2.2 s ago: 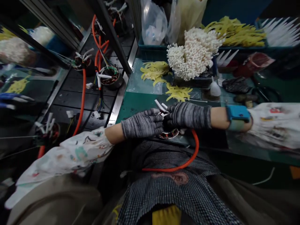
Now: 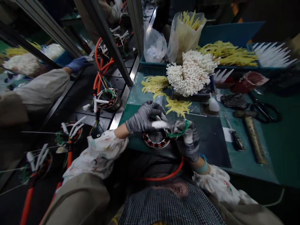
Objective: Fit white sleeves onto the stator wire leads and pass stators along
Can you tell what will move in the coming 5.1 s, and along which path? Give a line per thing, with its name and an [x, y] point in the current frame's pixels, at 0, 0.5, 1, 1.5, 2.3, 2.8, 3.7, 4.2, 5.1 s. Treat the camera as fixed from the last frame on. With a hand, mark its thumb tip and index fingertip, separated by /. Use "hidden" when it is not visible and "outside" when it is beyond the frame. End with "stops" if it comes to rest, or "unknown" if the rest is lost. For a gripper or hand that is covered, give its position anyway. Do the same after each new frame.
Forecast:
copper-wound stator with orange cable: [157, 134] [156, 135] [158, 137] [155, 134] [156, 141] [157, 145] [167, 145] [173, 143] [159, 129]
curved yellow strip: hidden [154, 95] [160, 127] hidden hidden hidden hidden hidden hidden
left hand: [168, 123]/[164, 118] [157, 99]/[152, 98] [151, 135]/[156, 123] [154, 147]/[163, 143] [155, 155]/[157, 126] [156, 153]/[154, 131] [170, 152]/[164, 132] [173, 150]/[174, 130] [161, 146]/[167, 137]
right hand: [182, 130]/[173, 126] [174, 137]/[172, 134] [189, 125]/[178, 128] [173, 134]/[170, 128] [156, 154]/[151, 149] [167, 158]/[159, 155] unknown

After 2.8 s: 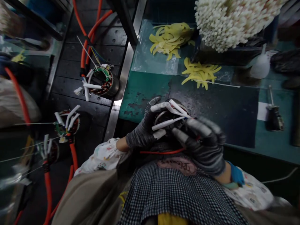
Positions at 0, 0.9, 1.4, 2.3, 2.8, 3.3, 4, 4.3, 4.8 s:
copper-wound stator with orange cable: [168, 120] [181, 120] [188, 118] [172, 102] stops
thin white zip tie: hidden hidden hidden hidden hidden [187, 128] [182, 111] [182, 107] [181, 106]
left hand: [166, 128]/[166, 103] [184, 128]/[180, 104] [187, 126]/[195, 102] [173, 122]/[181, 111] [172, 119]/[175, 112] [181, 118]/[176, 113] [181, 118]/[181, 111] [182, 119]/[180, 113] [182, 119]/[182, 110]

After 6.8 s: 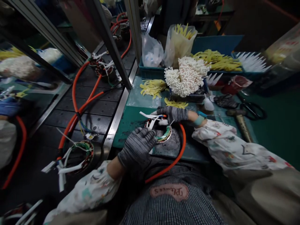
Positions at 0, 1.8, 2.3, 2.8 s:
thin white zip tie: hidden hidden [173, 143] [168, 151]
left hand: [154, 143]/[155, 139] [163, 143]/[158, 138] [164, 145]/[158, 136] [163, 146]/[158, 137]
right hand: [158, 126]/[153, 120] [185, 108]/[187, 105] [188, 142]/[188, 145] [180, 158]/[170, 157]

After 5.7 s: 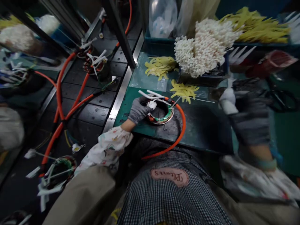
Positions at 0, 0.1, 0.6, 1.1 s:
copper-wound stator with orange cable: [160, 111] [161, 109] [161, 126] [166, 126]
small white squeeze bottle: [228, 96] [193, 119] [172, 139] [177, 139]
thin white zip tie: [176, 102] [176, 102] [183, 139] hidden
left hand: [160, 104]/[156, 98] [161, 104]/[157, 98] [153, 128]/[160, 115] [162, 129]/[170, 115]
right hand: [212, 102]/[213, 102] [191, 119]/[193, 116] [172, 143]/[169, 131] [172, 140]/[170, 132]

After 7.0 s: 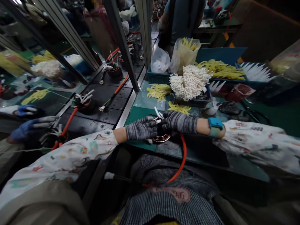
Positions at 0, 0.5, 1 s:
left hand: [154, 139]/[160, 137] [166, 137]/[165, 122] [174, 126]/[175, 122]

